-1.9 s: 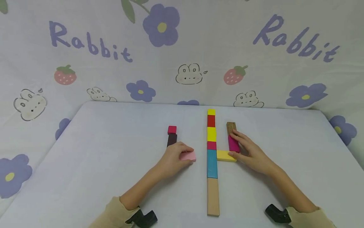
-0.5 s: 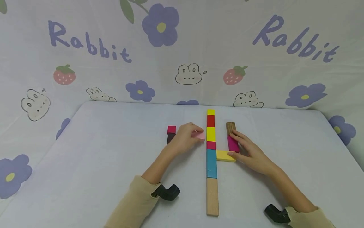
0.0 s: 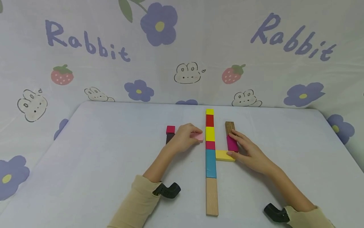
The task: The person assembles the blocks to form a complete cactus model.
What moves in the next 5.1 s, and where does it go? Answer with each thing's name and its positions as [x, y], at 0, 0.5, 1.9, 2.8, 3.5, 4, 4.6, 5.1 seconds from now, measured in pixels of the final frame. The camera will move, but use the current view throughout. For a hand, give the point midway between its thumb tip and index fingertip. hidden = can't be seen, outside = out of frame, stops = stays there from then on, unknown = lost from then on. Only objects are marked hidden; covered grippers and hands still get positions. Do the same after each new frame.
left hand: [203, 134] [201, 134] [204, 134] [201, 131] [183, 131] [175, 137] stops

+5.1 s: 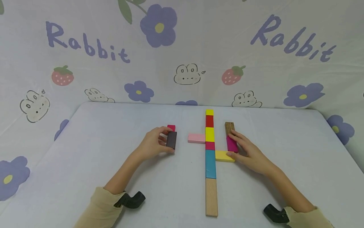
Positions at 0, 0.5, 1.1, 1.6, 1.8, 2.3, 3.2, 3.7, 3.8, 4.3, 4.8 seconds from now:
dark brown rectangular block: [171, 141] [174, 135] [181, 126] [185, 122] [186, 122] [189, 124] [189, 125] stops
left hand: [177, 139] [180, 134] [185, 126] [189, 121] [190, 120] [193, 122] [193, 122] [193, 123] [193, 123] [194, 123] [192, 119]

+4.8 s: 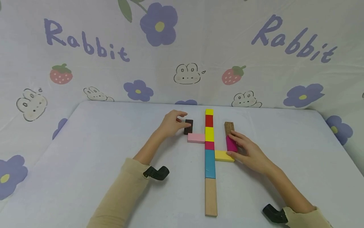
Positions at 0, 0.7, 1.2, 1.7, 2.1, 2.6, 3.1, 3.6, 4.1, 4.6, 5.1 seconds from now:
small crimson cube: hidden [168, 130] [168, 130] [168, 130] [168, 129] [169, 127] [172, 120] [180, 114] [184, 112] [187, 114] [188, 114]
left hand: [191, 119] [179, 116] [175, 121] [174, 125] [173, 127] [173, 126] [177, 119] [184, 113] [188, 111] stops

